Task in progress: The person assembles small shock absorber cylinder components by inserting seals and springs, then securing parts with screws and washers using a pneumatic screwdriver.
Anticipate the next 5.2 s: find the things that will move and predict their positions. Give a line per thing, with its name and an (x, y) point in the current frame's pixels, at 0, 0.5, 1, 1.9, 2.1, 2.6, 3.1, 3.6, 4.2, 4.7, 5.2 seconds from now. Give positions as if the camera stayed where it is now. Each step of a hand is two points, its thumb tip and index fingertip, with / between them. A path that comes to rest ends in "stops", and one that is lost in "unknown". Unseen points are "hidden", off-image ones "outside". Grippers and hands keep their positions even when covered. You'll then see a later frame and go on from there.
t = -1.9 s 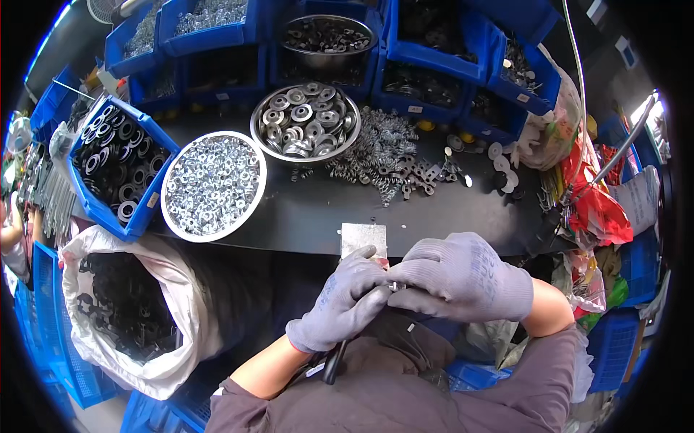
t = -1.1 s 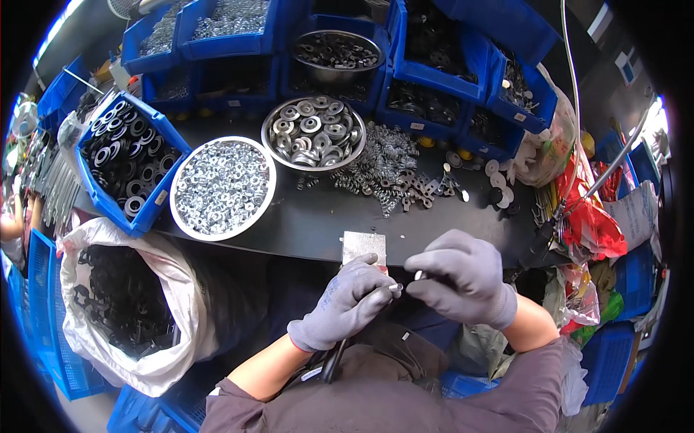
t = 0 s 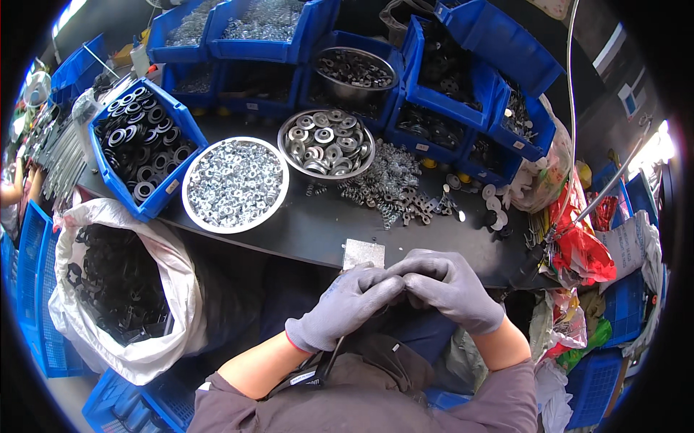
left hand: (397, 284)/(401, 299) (397, 291)/(395, 297) (389, 296)/(395, 290) (392, 300)/(398, 293) (391, 298)/(394, 291) (392, 296)/(392, 295) (390, 298)/(384, 302) (389, 298)/(383, 303) (388, 299)/(408, 275) (389, 299)/(388, 304) (388, 298)/(390, 299)
right hand: (403, 281)/(387, 282) (407, 299)/(390, 275) (402, 298)/(385, 277) (404, 303)/(383, 287) (400, 304)/(390, 287) (395, 296)/(390, 280) (400, 304)/(385, 281) stops

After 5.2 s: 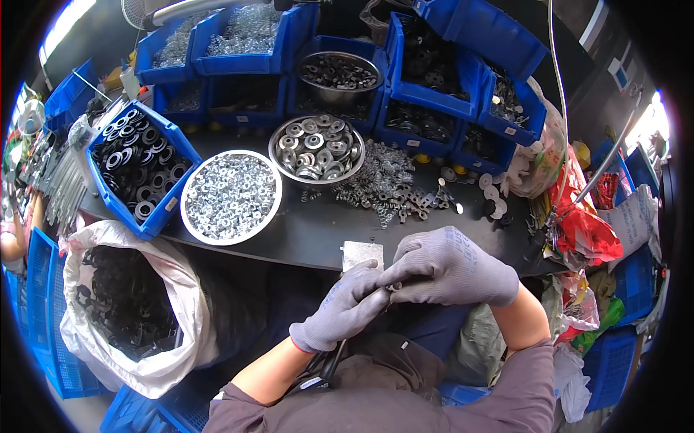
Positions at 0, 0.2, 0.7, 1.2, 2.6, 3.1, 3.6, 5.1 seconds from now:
right hand: (400, 300)/(386, 285) (392, 301)/(395, 283) (402, 293)/(387, 278) (392, 297)/(390, 273) (394, 297)/(390, 277) (396, 298)/(384, 279) (385, 299)/(392, 278) (392, 297)/(382, 277)

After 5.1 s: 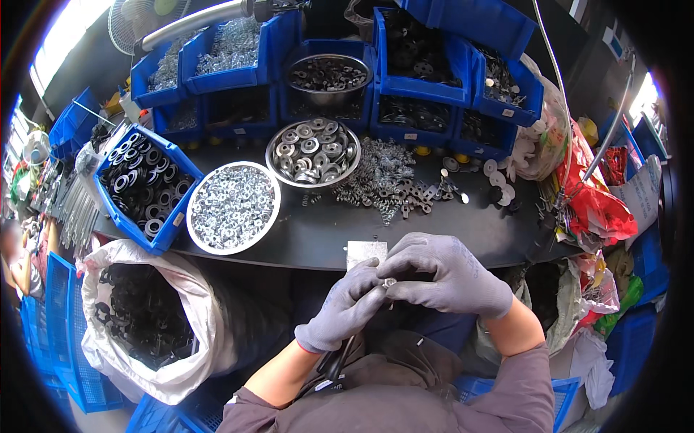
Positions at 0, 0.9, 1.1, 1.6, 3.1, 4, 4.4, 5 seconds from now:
small silver hex nut: (389, 283) (388, 283) (389, 283) (390, 283) (415, 242) (392, 318) (389, 338) (393, 344)
left hand: (381, 289)/(394, 281) (380, 291)/(391, 289) (383, 291)/(397, 286) (382, 290)/(390, 287) (380, 287)/(387, 294) (361, 315)/(376, 302) (375, 333)/(387, 331) (378, 344)/(389, 335)
right hand: (391, 294)/(380, 274) (393, 304)/(377, 280) (392, 295)/(380, 277) (384, 296)/(385, 267) (416, 247)/(417, 239) (395, 321)/(396, 311) (390, 346)/(396, 327) (391, 354)/(400, 341)

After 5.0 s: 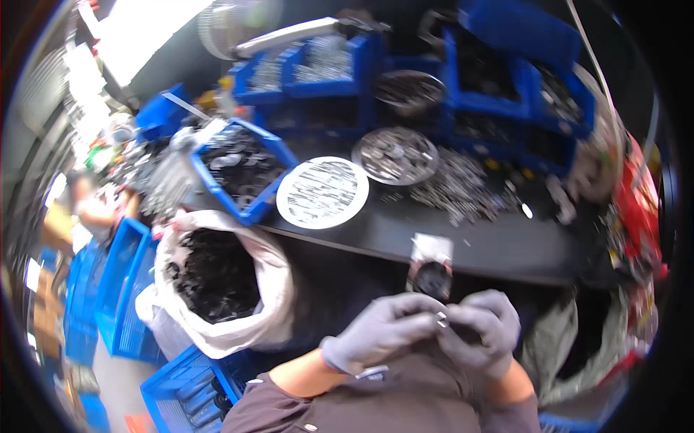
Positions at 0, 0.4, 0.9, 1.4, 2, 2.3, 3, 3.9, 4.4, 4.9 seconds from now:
left hand: (429, 318)/(440, 315) (342, 263)/(344, 258) (217, 205)/(214, 204) (218, 195)/(216, 194) (303, 191)/(306, 182) (314, 193)/(310, 195) (440, 283)/(458, 272) (450, 282)/(458, 270) (450, 280)/(459, 271) (450, 282)/(458, 276)
right hand: (438, 329)/(448, 311) (542, 254)/(534, 245) (517, 244)/(516, 241) (511, 248)/(517, 244) (509, 251)/(509, 244) (501, 253)/(502, 246) (454, 291)/(451, 263) (459, 275)/(451, 257) (453, 282)/(458, 262) (475, 282)/(465, 255)

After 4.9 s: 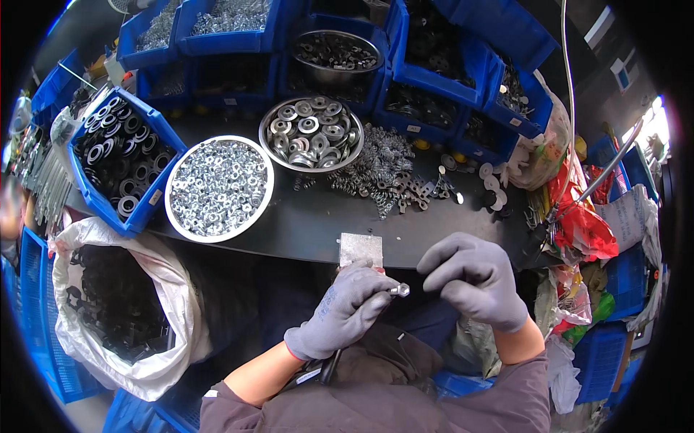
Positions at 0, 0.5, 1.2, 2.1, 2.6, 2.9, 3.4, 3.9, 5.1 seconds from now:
thin steel piston rod: (394, 290) (387, 289) (370, 289) (380, 293) (367, 293) (377, 295) stops
white plastic disc: (499, 201) (499, 201) (499, 201) (499, 201) (499, 201) (499, 201) (488, 205) (478, 219) (472, 232)
left hand: (389, 298)/(398, 290) (384, 297)/(395, 289) (371, 293)/(373, 290) (368, 280)/(384, 297) (344, 275)/(359, 289) (187, 207)/(186, 189) (164, 196)/(161, 187) (165, 189)/(163, 188) (226, 223)/(239, 216)
right hand: (430, 310)/(417, 280) (438, 286)/(410, 275) (426, 289)/(416, 291) (482, 207)/(494, 191) (483, 214)/(491, 204) (475, 204)/(486, 186) (462, 217)/(468, 204) (465, 219)/(472, 206) (449, 237)/(460, 216)

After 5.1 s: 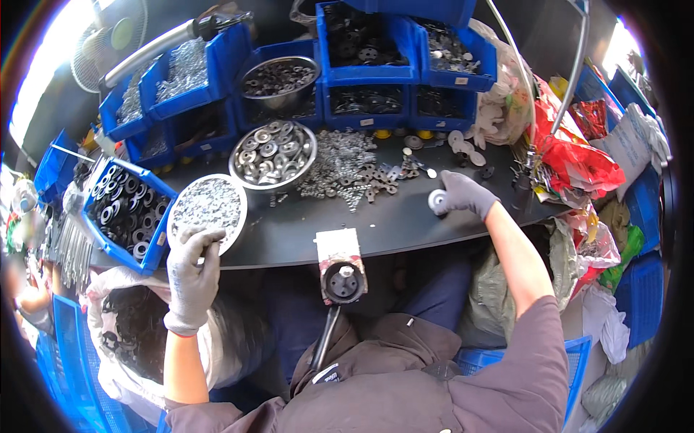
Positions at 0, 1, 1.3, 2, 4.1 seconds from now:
white plastic disc: (438, 201) (351, 266) (351, 272) (350, 275) hidden
left hand: (213, 244)/(221, 236) (329, 272)/(337, 259) (332, 283)/(348, 269) (333, 310)/(336, 262) (274, 189)/(268, 171)
right hand: (436, 214)/(444, 191) (373, 292)/(360, 277) (368, 298)/(361, 275) (418, 242)/(406, 259) (467, 432)/(468, 430)

